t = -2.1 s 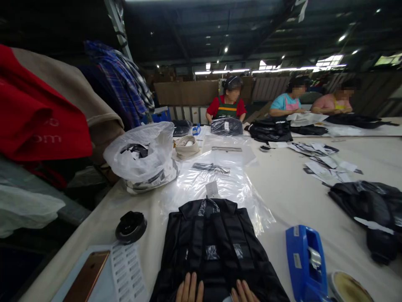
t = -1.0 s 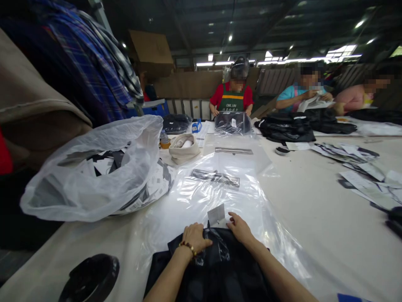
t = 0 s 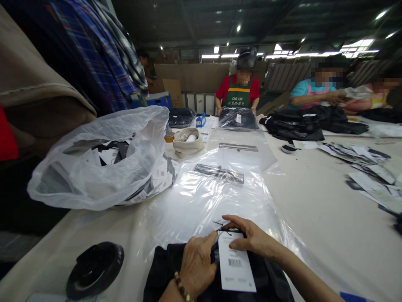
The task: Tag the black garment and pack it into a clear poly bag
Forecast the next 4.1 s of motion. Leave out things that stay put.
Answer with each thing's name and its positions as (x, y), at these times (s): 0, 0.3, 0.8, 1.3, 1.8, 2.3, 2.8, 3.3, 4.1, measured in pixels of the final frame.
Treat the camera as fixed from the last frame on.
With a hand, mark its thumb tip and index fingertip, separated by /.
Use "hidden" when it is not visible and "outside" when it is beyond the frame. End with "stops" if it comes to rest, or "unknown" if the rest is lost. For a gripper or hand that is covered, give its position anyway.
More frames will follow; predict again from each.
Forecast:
black garment: (219, 275) (217, 277) (216, 279) (217, 281) (215, 280) (218, 285) (217, 283) (217, 277) (208, 277)
white paper hang tags: (236, 261) (232, 255) (235, 252) (242, 248) (241, 251) (237, 249) (241, 257) (245, 255) (230, 254)
left hand: (221, 252)/(221, 242) (217, 262)/(217, 238) (221, 247)/(213, 225) (225, 249)/(225, 241) (225, 251)/(225, 241) (221, 241)/(224, 239) (221, 246)/(226, 239) (215, 235)/(217, 225) (219, 231)/(226, 233)
right hand: (231, 248)/(221, 219) (227, 244)/(214, 211) (219, 228)/(209, 213) (234, 221)/(226, 213) (230, 219)/(221, 220) (243, 255)/(232, 247) (239, 252)/(241, 235) (246, 252)/(234, 238) (236, 258)/(233, 250)

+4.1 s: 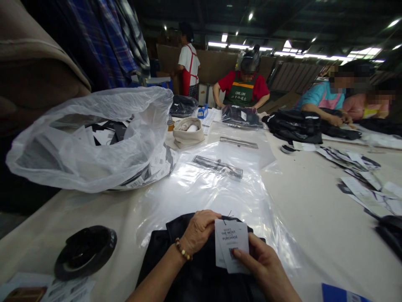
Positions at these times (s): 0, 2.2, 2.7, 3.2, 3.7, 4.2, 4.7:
black garment: (204, 264) (219, 253) (228, 255) (230, 250) (223, 242) (215, 229) (220, 228)
white paper hang tags: (232, 245) (211, 258) (209, 259) (220, 243) stops
left hand: (218, 222)/(224, 224) (222, 222)/(216, 215) (221, 216)/(212, 217) (216, 218)/(211, 216) (226, 220)/(218, 227) stops
right hand: (235, 249)/(231, 241) (212, 267)/(220, 245) (210, 278)/(217, 249) unknown

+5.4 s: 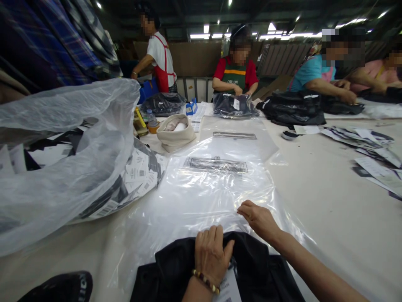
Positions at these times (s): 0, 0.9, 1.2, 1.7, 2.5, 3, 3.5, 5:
black garment: (217, 272) (203, 282) (203, 282) (203, 282) (210, 286) (212, 288) (213, 287) (217, 298)
white paper hang tags: (228, 287) (228, 287) (228, 287) (214, 272) (215, 278) (214, 287) (213, 285) (214, 283)
clear poly bag: (215, 198) (212, 197) (212, 198) (210, 199) (213, 200) (211, 202) (211, 203) (208, 205)
left hand: (228, 238)/(223, 230) (170, 218)/(167, 214) (159, 212)/(143, 207) (197, 248)/(195, 238) (222, 300)/(221, 288) (200, 260)/(197, 252) (169, 222)/(171, 219) (131, 279)/(139, 270)
right hand: (240, 210)/(238, 215) (233, 222)/(234, 228) (233, 227)/(231, 228) (234, 226)/(231, 227) (221, 240)/(227, 237) (219, 266)/(220, 248) (219, 267)/(220, 248) (280, 241)/(275, 229)

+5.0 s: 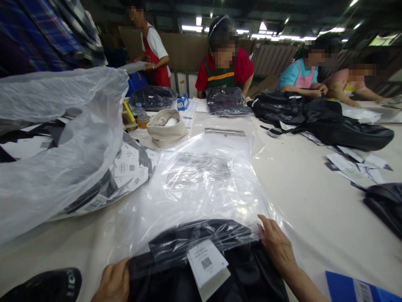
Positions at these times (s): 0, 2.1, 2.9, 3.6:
right hand: (264, 226)/(259, 216) (275, 251)/(276, 253) (268, 234)/(265, 237) (267, 230)/(262, 230)

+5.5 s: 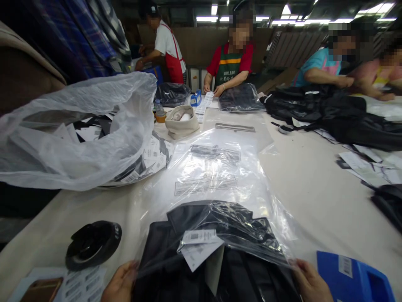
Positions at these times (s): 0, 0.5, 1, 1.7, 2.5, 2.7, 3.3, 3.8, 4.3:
white paper hang tags: (202, 250) (202, 250) (202, 250) (203, 241) (214, 230) (213, 236) (215, 236) (211, 234) (212, 234)
clear poly bag: (209, 208) (208, 224) (207, 252) (205, 237) (209, 238) (209, 238) (209, 238) (209, 238) (209, 245)

